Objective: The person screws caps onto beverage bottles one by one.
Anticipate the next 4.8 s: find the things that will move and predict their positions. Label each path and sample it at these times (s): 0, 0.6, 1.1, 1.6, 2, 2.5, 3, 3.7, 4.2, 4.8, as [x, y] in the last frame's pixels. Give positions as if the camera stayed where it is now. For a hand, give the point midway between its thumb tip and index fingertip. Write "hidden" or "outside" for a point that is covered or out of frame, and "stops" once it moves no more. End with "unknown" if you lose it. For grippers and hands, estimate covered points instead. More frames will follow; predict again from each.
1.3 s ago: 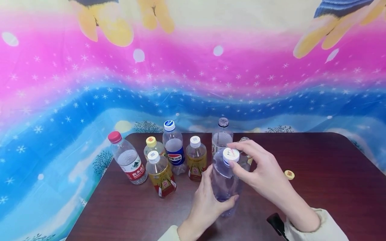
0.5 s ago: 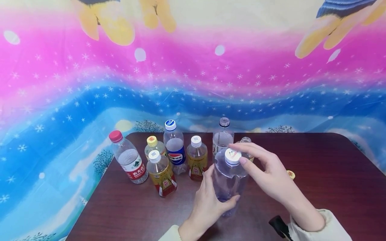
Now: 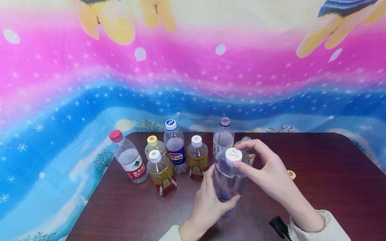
large clear purple-tinted bottle: [227, 182] [228, 182] [228, 182] [228, 182] [228, 182] [227, 182] [218, 184] [163, 198] [132, 194] [127, 183]
white cap with red logo: [233, 155] [234, 156] [234, 156] [234, 156] [234, 156] [233, 156] [218, 157] [152, 171] [112, 166] [110, 158]
left hand: [230, 180] [230, 180] [230, 180] [229, 180] [230, 180] [229, 180] [217, 183] [161, 198] [128, 192] [123, 182]
right hand: [236, 156] [235, 155] [233, 156] [232, 156] [233, 156] [233, 155] [254, 149] [281, 160] [278, 169] [276, 170]

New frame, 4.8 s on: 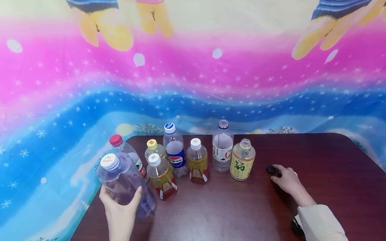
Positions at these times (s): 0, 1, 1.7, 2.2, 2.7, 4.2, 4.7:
clear bottle with white label: [223, 147] [223, 147] [223, 147] [223, 147] [223, 147] [234, 171] [234, 176]
black bottle cap: [272, 169] [270, 174] [273, 174] [281, 164] [282, 156] [253, 143] [239, 151]
left hand: [123, 185] [124, 179] [119, 186] [197, 165] [225, 135] [241, 161] [241, 168]
right hand: [276, 171] [274, 175] [277, 175] [284, 164] [284, 155] [256, 142] [240, 151]

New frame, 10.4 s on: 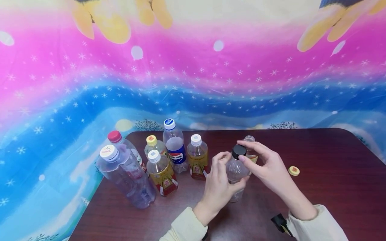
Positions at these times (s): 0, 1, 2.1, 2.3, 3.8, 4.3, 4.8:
clear bottle with white label: [236, 174] [237, 174] [237, 174] [237, 174] [237, 174] [235, 173] [228, 162]
black bottle cap: [239, 151] [240, 151] [239, 151] [239, 151] [238, 150] [239, 150] [229, 140]
left hand: [241, 167] [242, 167] [241, 167] [241, 167] [240, 167] [236, 171] [227, 160]
right hand: [241, 150] [240, 150] [240, 149] [239, 149] [239, 150] [241, 149] [290, 139]

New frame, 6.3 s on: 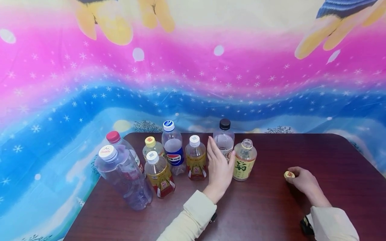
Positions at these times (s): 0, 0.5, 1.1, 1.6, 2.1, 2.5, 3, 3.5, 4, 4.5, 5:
short bottle with pale yellow label: [244, 161] [244, 161] [245, 160] [247, 162] [245, 166] [235, 175] [230, 186] stops
yellow cap with red print: [289, 175] [290, 177] [289, 176] [291, 171] [288, 163] [276, 157] [254, 158] [238, 166] [233, 170] stops
left hand: [224, 144] [244, 154] [248, 155] [251, 160] [247, 161] [239, 166] [234, 178] [234, 184] stops
right hand: [292, 175] [292, 177] [293, 176] [295, 171] [293, 163] [277, 157] [254, 157] [237, 167] [232, 170] stops

